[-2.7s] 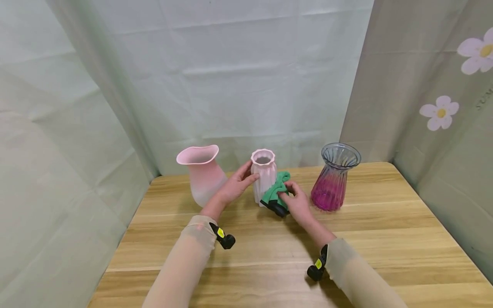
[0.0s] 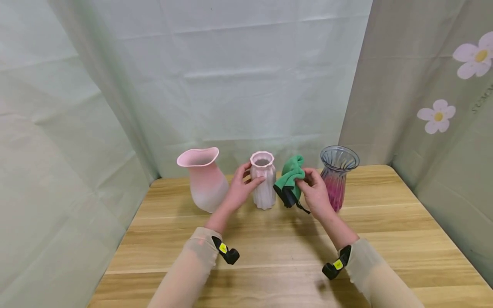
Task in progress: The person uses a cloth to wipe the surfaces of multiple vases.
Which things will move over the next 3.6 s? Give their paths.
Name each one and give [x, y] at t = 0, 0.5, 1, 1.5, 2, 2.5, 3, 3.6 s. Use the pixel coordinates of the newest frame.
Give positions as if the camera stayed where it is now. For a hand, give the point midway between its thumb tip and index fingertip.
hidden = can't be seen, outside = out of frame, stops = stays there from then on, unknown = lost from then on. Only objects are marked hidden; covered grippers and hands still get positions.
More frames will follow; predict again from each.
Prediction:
green cloth with black trim: [290, 181] [284, 179] [271, 178] [270, 185] [272, 195] [272, 191] [271, 172] hidden
right hand: [289, 176] [284, 172] [267, 167] [267, 178] [267, 190] [269, 183] [268, 166] unknown

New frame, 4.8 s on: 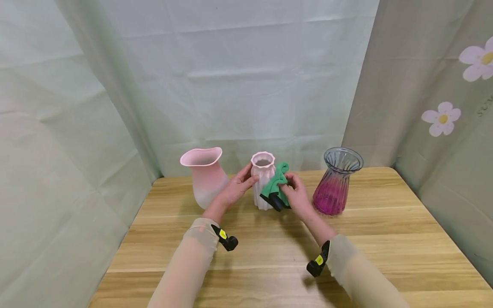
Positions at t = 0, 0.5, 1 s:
green cloth with black trim: [274, 187] [273, 175] hidden
right hand: [272, 181] [270, 167] unknown

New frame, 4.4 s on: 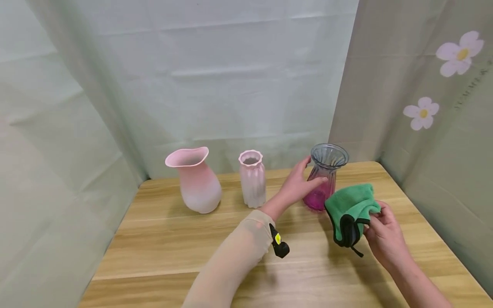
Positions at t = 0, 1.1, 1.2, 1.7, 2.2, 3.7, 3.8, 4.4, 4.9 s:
green cloth with black trim: hidden [344, 185] [342, 178] [327, 170] [323, 186] [329, 167] [328, 169] [323, 190] [323, 190]
blue and magenta glass vase: [324, 176] [310, 176] stops

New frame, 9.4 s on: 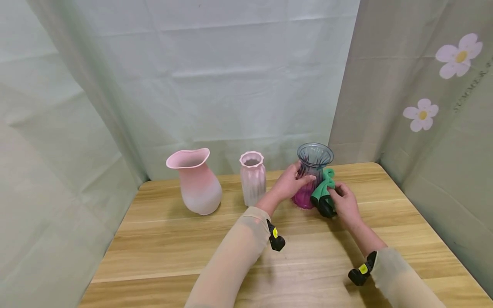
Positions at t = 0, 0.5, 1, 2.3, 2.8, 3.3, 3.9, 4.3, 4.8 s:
green cloth with black trim: [324, 191] [332, 170] [331, 168] [324, 183] [332, 168] [343, 169] [348, 173] stops
right hand: [320, 186] [330, 165] [327, 161] [323, 176] [330, 162] [344, 166] [353, 170] stops

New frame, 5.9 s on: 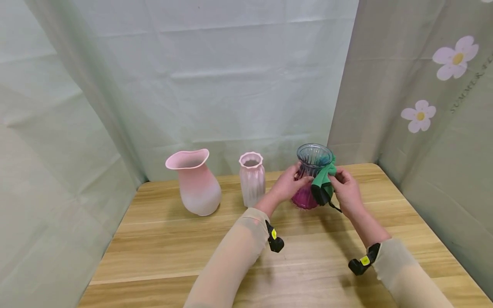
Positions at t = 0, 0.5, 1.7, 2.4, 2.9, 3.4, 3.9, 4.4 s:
green cloth with black trim: [324, 181] [324, 194] [331, 167] [324, 191] [323, 190] [328, 172] [335, 167] [349, 171]
right hand: [320, 174] [321, 190] [329, 160] [320, 185] [320, 184] [327, 167] [335, 161] [352, 168]

